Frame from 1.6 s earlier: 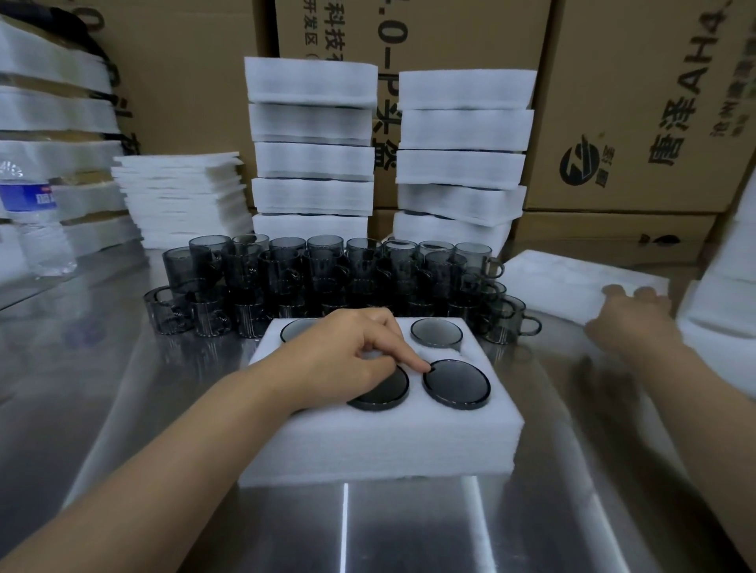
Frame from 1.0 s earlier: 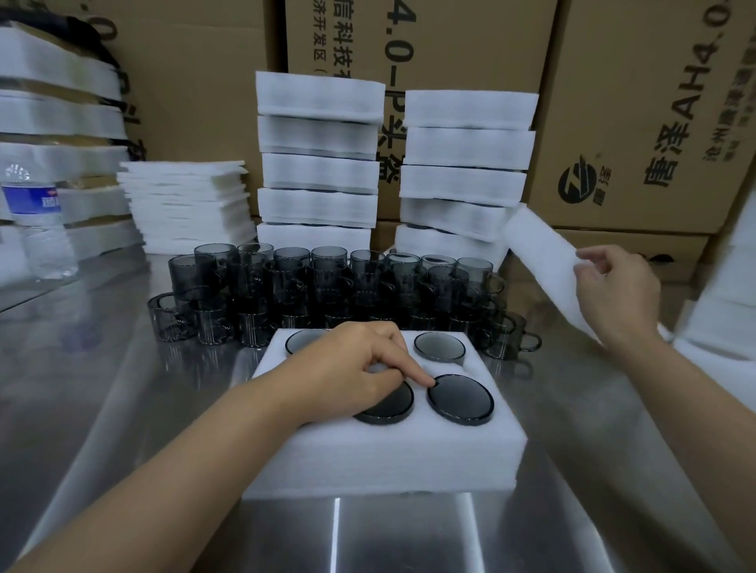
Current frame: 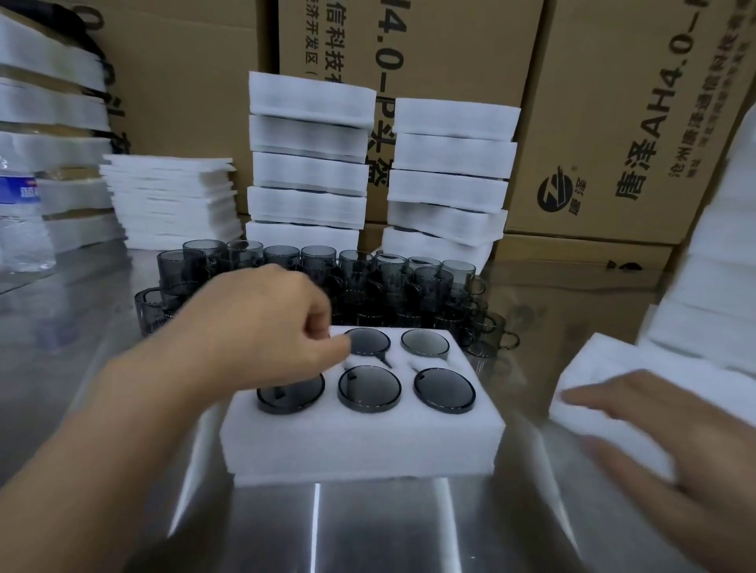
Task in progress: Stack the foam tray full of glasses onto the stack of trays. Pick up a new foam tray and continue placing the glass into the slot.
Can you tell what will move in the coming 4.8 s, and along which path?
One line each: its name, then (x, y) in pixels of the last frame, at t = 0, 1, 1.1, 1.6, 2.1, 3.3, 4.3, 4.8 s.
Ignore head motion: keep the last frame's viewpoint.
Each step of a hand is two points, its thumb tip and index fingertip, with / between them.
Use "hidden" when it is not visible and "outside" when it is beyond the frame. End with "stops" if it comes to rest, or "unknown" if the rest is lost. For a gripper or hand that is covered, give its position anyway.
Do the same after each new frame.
white foam tray filled with six glasses: (364, 399) (584, 208) (570, 209) (522, 232) (556, 271) (548, 304) stops
white foam tray with six slots: (661, 408) (661, 408) (661, 408) (661, 408) (661, 408) (701, 420) (389, 390) (394, 387)

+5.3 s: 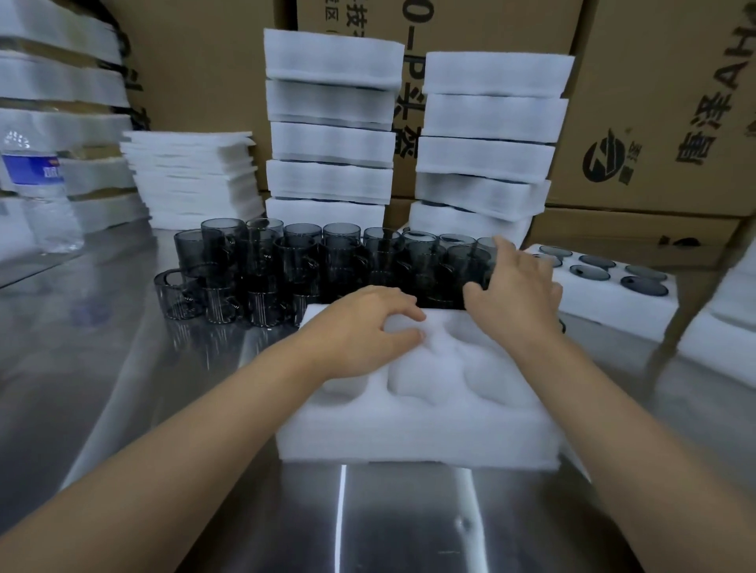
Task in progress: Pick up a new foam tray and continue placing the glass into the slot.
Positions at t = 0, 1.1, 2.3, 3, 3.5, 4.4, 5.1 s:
smoky gray glass mug: (467, 265) (463, 216) (399, 261) (384, 276) (341, 297) (339, 307) (342, 307)
left hand: (421, 329)/(429, 312) (416, 291)/(426, 272) (380, 259)/(380, 234) (379, 254)/(384, 260) (336, 274)/(342, 281) (331, 313)/(348, 271) (333, 311)/(345, 279)
right hand: (476, 283)/(497, 236) (471, 234)/(472, 226) (417, 287)/(416, 230) (414, 276)/(407, 244) (391, 309)/(373, 276) (393, 314)/(366, 278) (395, 312)/(365, 281)

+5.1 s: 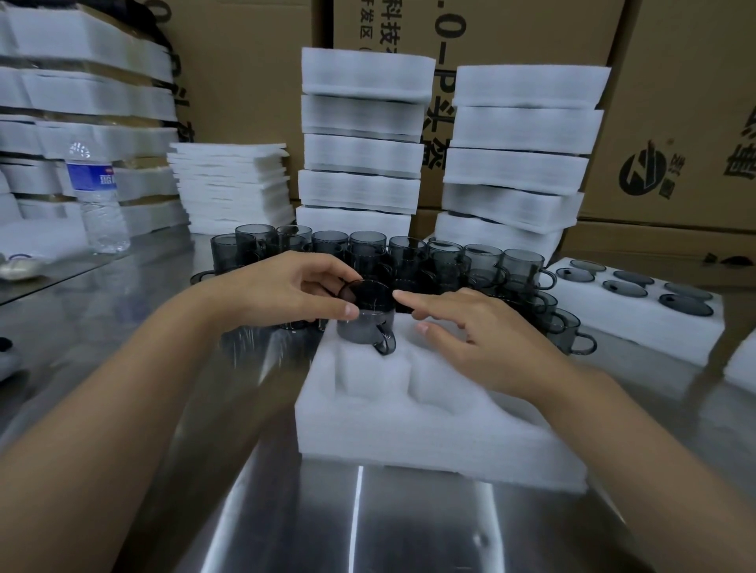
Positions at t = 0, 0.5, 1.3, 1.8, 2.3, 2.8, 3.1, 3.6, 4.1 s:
smoky gray glass mug: (365, 313) (363, 316) (363, 319) (365, 321) (364, 328) (363, 331) (362, 330) (363, 331) (369, 331)
left hand: (357, 315)/(369, 285) (357, 311)/(374, 286) (359, 293)/(362, 303) (364, 288)/(367, 310) (354, 309)/(360, 314) (350, 324)/(361, 317) (351, 321)/(360, 314) (349, 321)/(369, 319) (346, 317)/(371, 329)
right hand: (418, 320)/(389, 287) (410, 326)/(383, 288) (422, 332)/(389, 299) (427, 331)/(389, 307) (432, 326)/(383, 312) (435, 329)/(378, 323) (400, 344)/(377, 324) (416, 342)/(385, 343) (419, 318)/(395, 301)

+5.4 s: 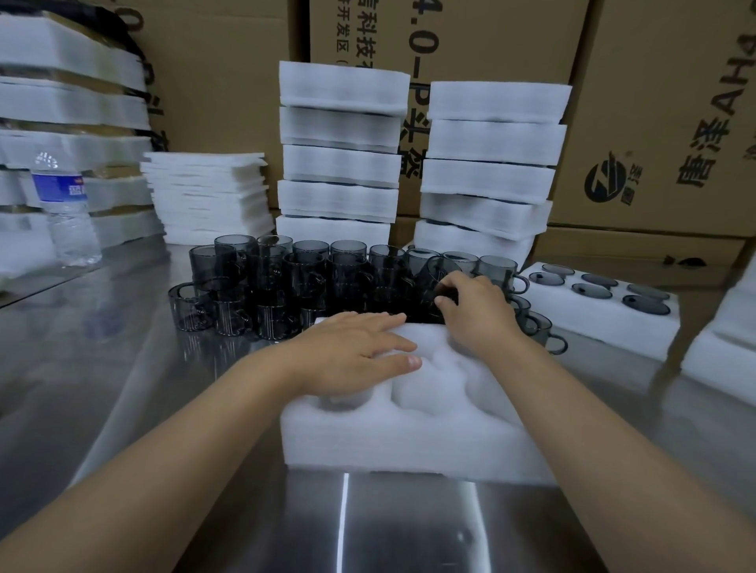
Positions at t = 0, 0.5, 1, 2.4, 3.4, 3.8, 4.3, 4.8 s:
smoky gray glass mug: (428, 274) (431, 256) (385, 256) (422, 288) (413, 325) (414, 331) stops
left hand: (417, 359)/(423, 343) (415, 351)/(418, 316) (377, 264)/(383, 259) (388, 291)/(398, 278) (389, 302)/(400, 285) (396, 318)/(405, 294) (405, 317)/(408, 297) (408, 326)/(409, 308)
right hand: (439, 292)/(439, 287) (445, 265)/(438, 265) (399, 286)/(395, 254) (405, 285)/(420, 250) (396, 335)/(390, 294) (399, 344)/(389, 306) (420, 295)/(422, 322) (408, 307)/(417, 327)

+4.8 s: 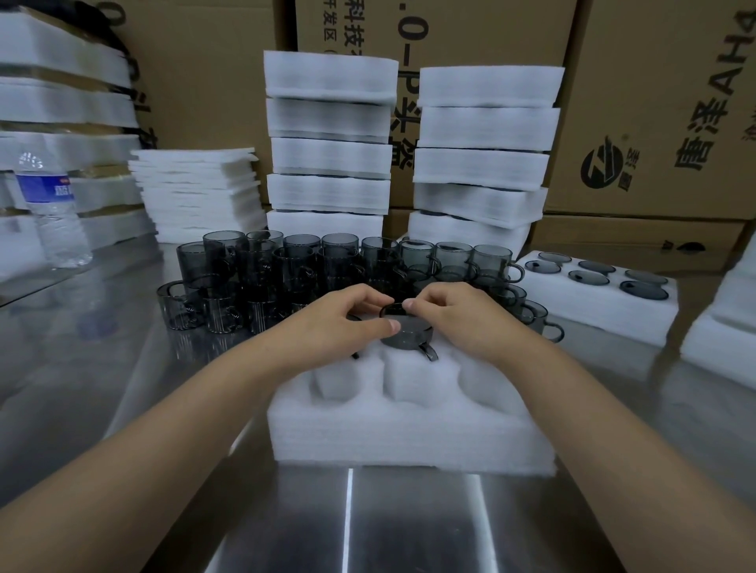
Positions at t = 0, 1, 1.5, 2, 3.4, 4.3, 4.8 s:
smoky gray glass mug: hidden hidden (419, 289) (420, 288) (409, 256) (407, 277) (413, 278)
left hand: (400, 317)/(400, 299) (398, 333)/(405, 312) (400, 337)/(406, 318) (404, 335)/(403, 312) (399, 326)/(394, 292) (404, 300)/(393, 254) (406, 302)/(396, 258)
right hand: (400, 298)/(409, 318) (392, 316)/(387, 321) (390, 322)/(399, 327) (402, 288)/(413, 255) (427, 271)/(429, 268) (420, 307)/(418, 258) (418, 308)/(420, 245)

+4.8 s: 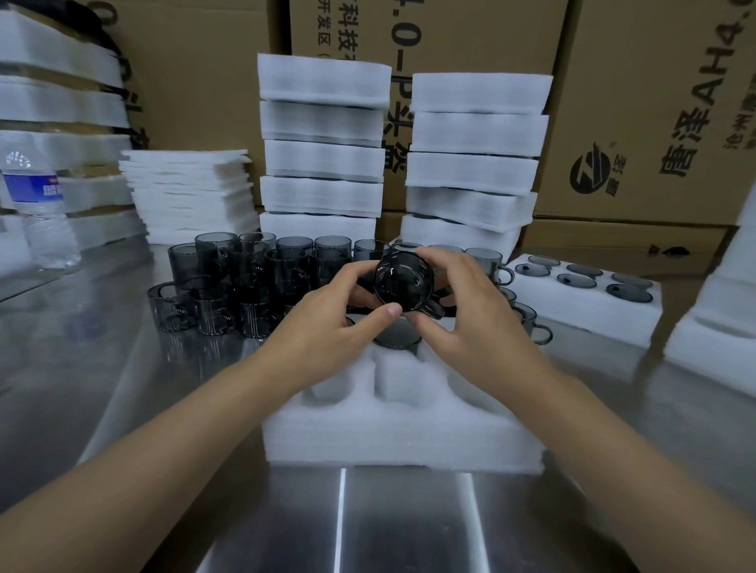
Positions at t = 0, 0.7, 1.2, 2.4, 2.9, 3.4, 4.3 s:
smoky gray glass mug: (404, 280) (412, 288) (430, 279) (462, 322) (467, 325) (464, 331) (460, 335)
left hand: (397, 304)/(388, 261) (398, 307)/(389, 261) (400, 313)/(402, 269) (395, 329)/(415, 314) (398, 337)/(417, 320) (424, 364)/(452, 309) (444, 374)/(466, 334)
right hand: (410, 310)/(412, 248) (407, 320)/(410, 248) (416, 291)/(444, 229) (456, 335)/(445, 284) (466, 345)/(446, 292) (450, 306)/(442, 301) (435, 334)/(430, 318)

